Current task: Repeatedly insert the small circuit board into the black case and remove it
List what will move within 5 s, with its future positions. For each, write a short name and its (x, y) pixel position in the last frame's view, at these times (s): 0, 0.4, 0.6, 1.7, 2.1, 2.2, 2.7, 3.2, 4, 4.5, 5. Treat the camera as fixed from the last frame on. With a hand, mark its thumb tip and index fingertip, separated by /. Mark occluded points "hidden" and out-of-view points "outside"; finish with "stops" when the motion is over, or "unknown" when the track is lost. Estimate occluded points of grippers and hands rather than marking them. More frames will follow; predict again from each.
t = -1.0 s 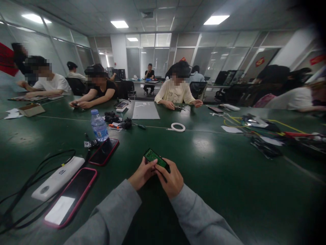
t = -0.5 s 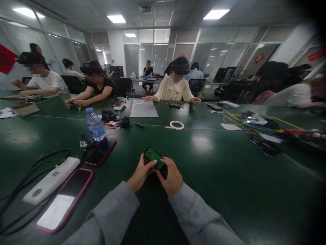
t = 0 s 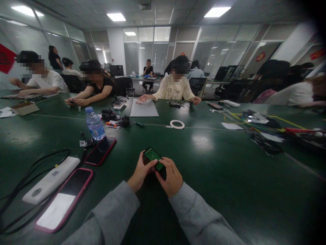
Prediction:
black plastic case: (155, 160) (155, 160) (156, 160) (160, 160) (158, 160) (159, 160) (161, 162) (161, 162) (160, 163) (159, 165) (158, 166)
left hand: (156, 161)/(151, 151) (156, 160)/(150, 151) (155, 159)/(151, 150) (158, 164)/(156, 154) (158, 164)/(155, 154) (159, 165)/(156, 155) (161, 166)/(157, 156) (161, 165)/(155, 156) (158, 164)/(154, 154) (158, 165)/(154, 154) (160, 167)/(154, 154)
right hand: (159, 170)/(159, 161) (159, 170)/(159, 160) (160, 169)/(161, 159) (167, 160)/(161, 161) (166, 164)/(163, 159) (165, 165)/(163, 158) (166, 166)/(165, 158) (166, 166)/(165, 159) (164, 167)/(164, 160) (163, 169)/(164, 161) (161, 172)/(163, 162)

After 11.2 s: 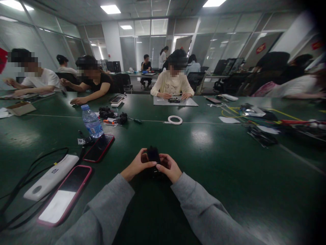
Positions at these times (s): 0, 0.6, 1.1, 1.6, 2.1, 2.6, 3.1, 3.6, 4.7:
black plastic case: (154, 161) (154, 161) (160, 155) (155, 162) (149, 159) (146, 156) (151, 159) (156, 157) (164, 151)
left hand: (155, 163)/(152, 151) (155, 163)/(152, 151) (155, 158)/(154, 149) (141, 149)/(156, 151) (142, 149)/(155, 151) (140, 149)/(155, 152) (142, 149)/(155, 151) (140, 149)/(153, 149) (139, 148)/(150, 148)
right hand: (157, 166)/(159, 156) (157, 165)/(158, 156) (159, 161)/(166, 151) (162, 158)/(158, 154) (155, 163)/(155, 154) (146, 172)/(148, 155) (149, 167)/(156, 151) (158, 166)/(161, 153) (162, 157)/(169, 149)

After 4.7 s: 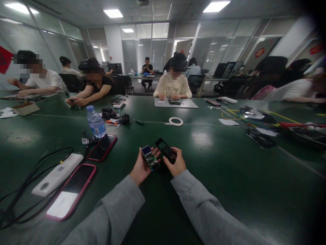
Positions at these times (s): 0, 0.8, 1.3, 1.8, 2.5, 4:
black plastic case: (166, 150) hidden hidden (293, 159) stops
small green circuit board: (150, 158) (149, 157) (150, 158) (152, 158) (152, 154) (167, 157)
left hand: (142, 147)/(153, 148) (141, 148)/(152, 148) (142, 147)/(153, 147) (144, 146)/(154, 148) (142, 146)/(154, 149) (158, 156)/(158, 151)

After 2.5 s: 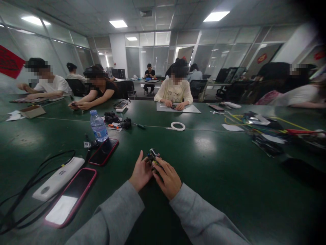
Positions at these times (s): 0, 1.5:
small green circuit board: (153, 160) (169, 163)
left hand: (144, 152)/(155, 155) (160, 162)/(159, 156)
right hand: (156, 173)/(153, 163) (175, 161)/(169, 159)

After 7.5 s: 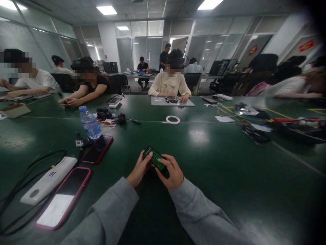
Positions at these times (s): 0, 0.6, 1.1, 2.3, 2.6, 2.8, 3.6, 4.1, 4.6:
black plastic case: (155, 159) (156, 159) (156, 158) (160, 159) (163, 165) (163, 165) (162, 164) stops
left hand: (152, 154)/(152, 150) (152, 156)/(151, 151) (152, 156)/(152, 151) (160, 161)/(160, 159) (163, 167)/(163, 161) (162, 166)/(162, 161) unknown
right hand: (160, 168)/(159, 160) (161, 168)/(160, 161) (161, 167)/(160, 160) (168, 160)/(161, 162) (169, 160)/(166, 163) (169, 162)/(166, 164) (166, 162)/(164, 165) (166, 162)/(165, 165) (165, 165)/(162, 163)

